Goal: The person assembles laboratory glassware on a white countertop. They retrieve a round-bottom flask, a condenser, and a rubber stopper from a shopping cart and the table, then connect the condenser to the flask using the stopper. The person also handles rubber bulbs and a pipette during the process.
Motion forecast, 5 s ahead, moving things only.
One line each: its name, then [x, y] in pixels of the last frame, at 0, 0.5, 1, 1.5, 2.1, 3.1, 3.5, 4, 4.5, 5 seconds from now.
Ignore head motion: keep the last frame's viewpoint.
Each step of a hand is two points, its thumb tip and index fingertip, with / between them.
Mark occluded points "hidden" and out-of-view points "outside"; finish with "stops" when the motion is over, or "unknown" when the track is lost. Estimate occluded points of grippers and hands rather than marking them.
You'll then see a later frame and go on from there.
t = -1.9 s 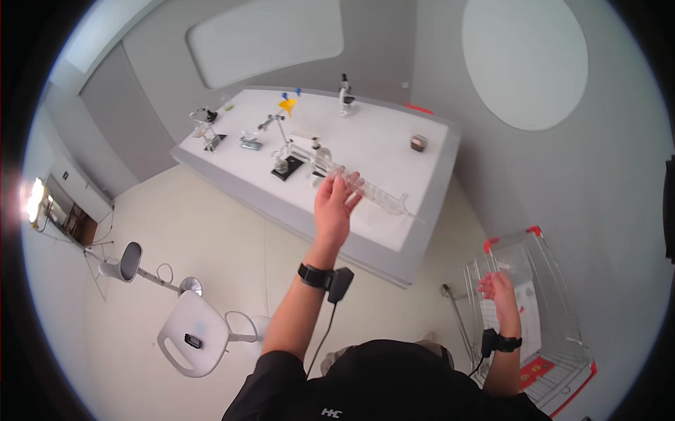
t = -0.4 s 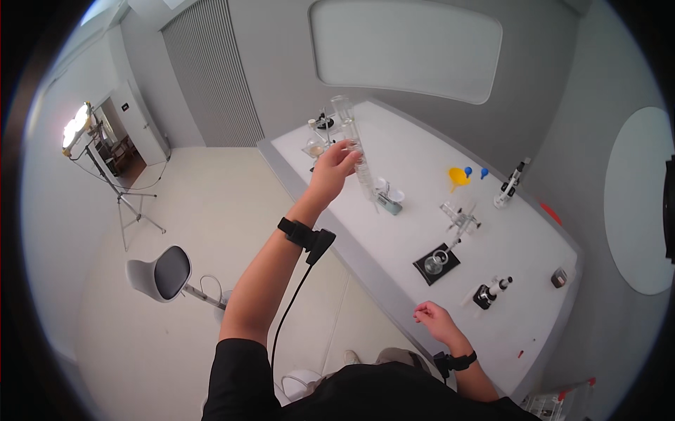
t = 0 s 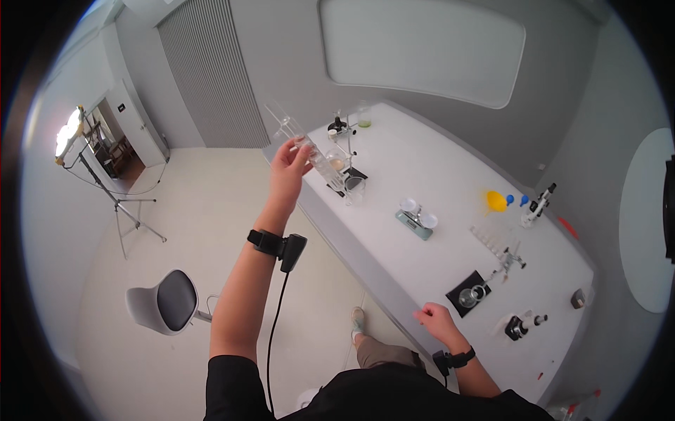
glass coil condenser: [314, 157] [308, 86] [326, 96] [332, 99] [335, 98] [370, 116] [358, 110] [348, 108] [347, 112] [352, 108]
left hand: [305, 146]/[306, 139] [309, 83]/[309, 80] [324, 101]/[328, 96] [330, 102]/[335, 97] [332, 103]/[336, 98] [341, 149]/[343, 142] stops
right hand: [416, 314]/[423, 319] [380, 229]/[382, 231] [367, 200]/[368, 204] [347, 167]/[350, 170] [330, 112]/[338, 105] [357, 121]/[364, 122] [343, 121]/[349, 119] [334, 120]/[340, 119] [332, 122]/[339, 123] [336, 120]/[345, 118]

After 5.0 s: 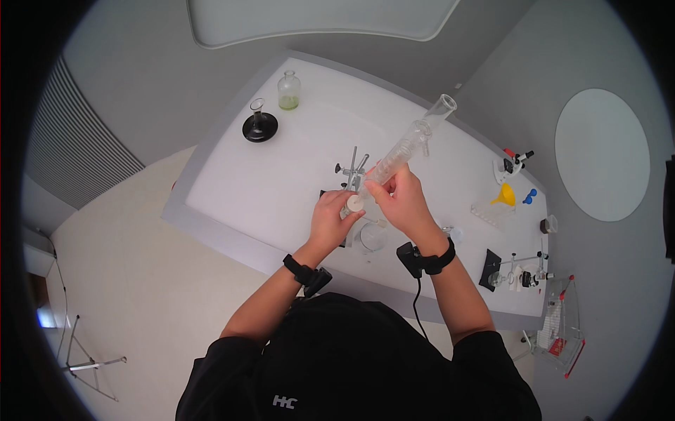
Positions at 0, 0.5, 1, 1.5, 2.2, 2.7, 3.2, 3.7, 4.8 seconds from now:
glass coil condenser: [400, 154] [474, 165] [466, 218] [429, 262] [410, 257] [412, 255] hidden hidden hidden
left hand: [362, 212]/[355, 196] [361, 212]/[354, 196] [355, 211]/[351, 193] [286, 227]/[285, 212] [281, 317]/[278, 308] [336, 306]/[336, 304] [437, 308]/[445, 304] [513, 349]/[513, 347] [564, 317]/[563, 316]
right hand: [369, 185]/[380, 171] [444, 174]/[448, 165] [454, 221]/[451, 217] [414, 269]/[421, 262] [406, 264]/[409, 257] [433, 309]/[435, 305] [435, 396]/[433, 396] [464, 409]/[462, 409] [538, 383]/[537, 383]

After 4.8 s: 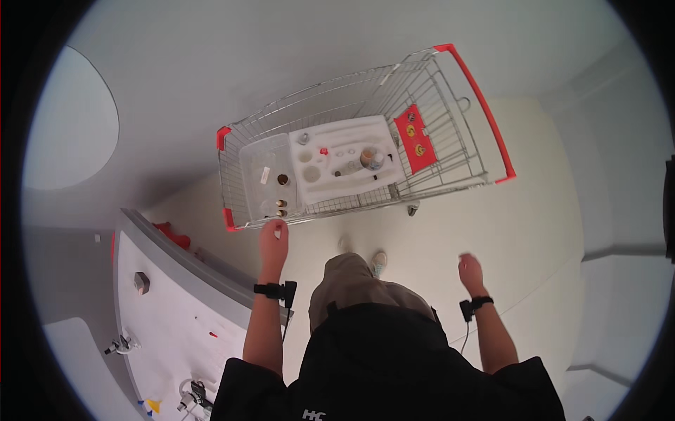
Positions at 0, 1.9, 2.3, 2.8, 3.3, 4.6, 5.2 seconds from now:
small clear glass tube: hidden [315, 169] [301, 146] [305, 161] [315, 161] hidden hidden
left hand: [284, 225]/[282, 224] [311, 167]/[313, 164] [286, 133]/[288, 132] [288, 144]/[291, 142] [312, 162]/[312, 159] [340, 151]/[340, 149] [355, 149]/[356, 149]
right hand: [462, 261]/[461, 257] [421, 192]/[422, 192] [422, 192]/[423, 192] [424, 192]/[425, 193] [424, 192]/[424, 193] [424, 196]/[423, 194] [424, 197]/[423, 195]

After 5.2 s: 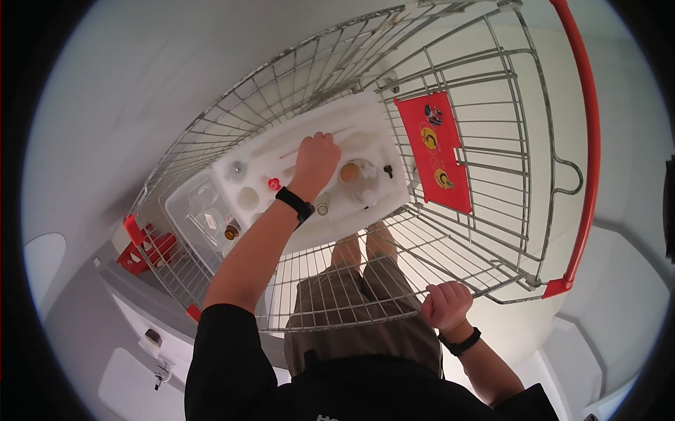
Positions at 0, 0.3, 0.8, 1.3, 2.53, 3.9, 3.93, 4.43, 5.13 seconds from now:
pear-shaped glass separatory funnel: [347, 144] [343, 148] [343, 145] [267, 184] [242, 215] [220, 233] [219, 233] [213, 236] [222, 232]
red-tipped glass thermometer: [329, 135] [329, 135] [329, 135] [329, 135] [329, 135] [329, 135] [329, 135] [318, 135] [289, 170]
left hand: [325, 159]/[327, 158] [333, 163]/[334, 156] [329, 160]/[327, 150] [245, 207]/[250, 204] [237, 244]/[240, 240] [216, 257]/[217, 251] [216, 258]/[217, 252] [217, 256]/[217, 250] [226, 252]/[222, 243]
right hand: [434, 293]/[433, 290] [435, 294]/[433, 291] [436, 294]/[434, 290] [430, 283]/[432, 279] [348, 130]/[341, 130] [338, 133]/[337, 127] [338, 133]/[337, 128] [342, 132]/[341, 128] [336, 207]/[335, 195]

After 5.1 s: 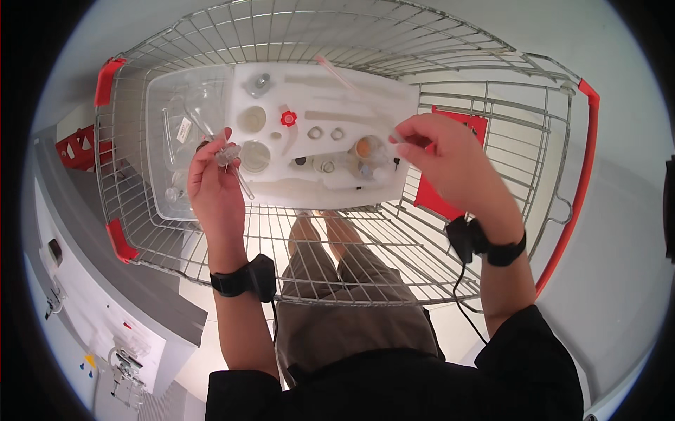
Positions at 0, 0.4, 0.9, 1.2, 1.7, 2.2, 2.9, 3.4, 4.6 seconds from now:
pear-shaped glass separatory funnel: [214, 132] [224, 121] [209, 120] [206, 121] [246, 104] [262, 97] [224, 118] [225, 117] [229, 115]
red-tipped glass thermometer: [359, 98] [244, 172] [237, 154] [234, 145] [280, 149] [292, 145] [257, 151] [247, 159] [253, 160]
translucent plastic graduated cylinder: hidden hidden hidden hidden hidden hidden [330, 212] [364, 224] [405, 230]
left hand: [211, 155]/[216, 140] [200, 164]/[236, 149] [206, 150]/[231, 140] [202, 146]/[226, 137] [251, 138]/[267, 138] [267, 133]/[283, 128] [222, 142]/[241, 139] [216, 144]/[240, 138] [222, 145]/[244, 142]
right hand: [406, 150]/[405, 141] [277, 226]/[276, 213] [313, 190]/[321, 173] [320, 215]/[322, 196] [323, 194]/[323, 185] [336, 179]/[346, 179] [362, 219]/[371, 200] [400, 246]/[419, 204] [423, 219]/[409, 213]

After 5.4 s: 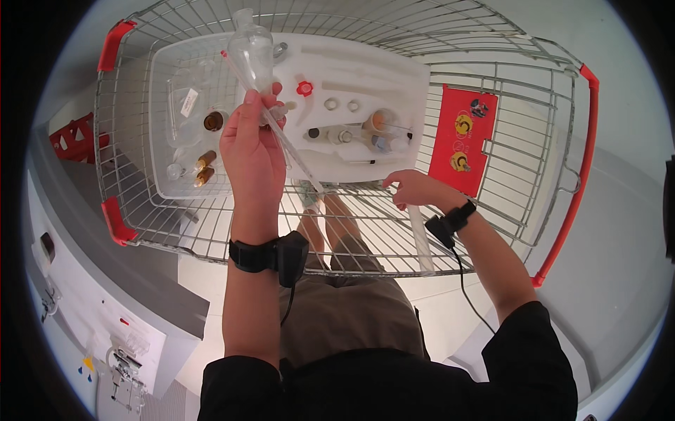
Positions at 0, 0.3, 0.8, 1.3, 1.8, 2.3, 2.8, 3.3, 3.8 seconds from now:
pear-shaped glass separatory funnel: [256, 72] [250, 69] [193, 99] [101, 347] hidden outside outside outside outside
red-tipped glass thermometer: [271, 122] [267, 120] [220, 179] [180, 384] outside outside outside outside outside
translucent plastic graduated cylinder: [419, 232] [404, 234] [497, 249] [528, 260] [528, 195] [400, 105] [390, 99] [389, 97] [381, 107]
left hand: [245, 99]/[270, 97] [241, 99]/[264, 97] [183, 150]/[214, 143] [131, 379]/[158, 368] outside outside outside outside outside
right hand: [395, 199]/[388, 191] [403, 201]/[394, 204] [508, 280]/[480, 269] [526, 294]/[510, 280] [528, 183]/[522, 180] [398, 127]/[395, 122] [392, 123]/[388, 112] stops

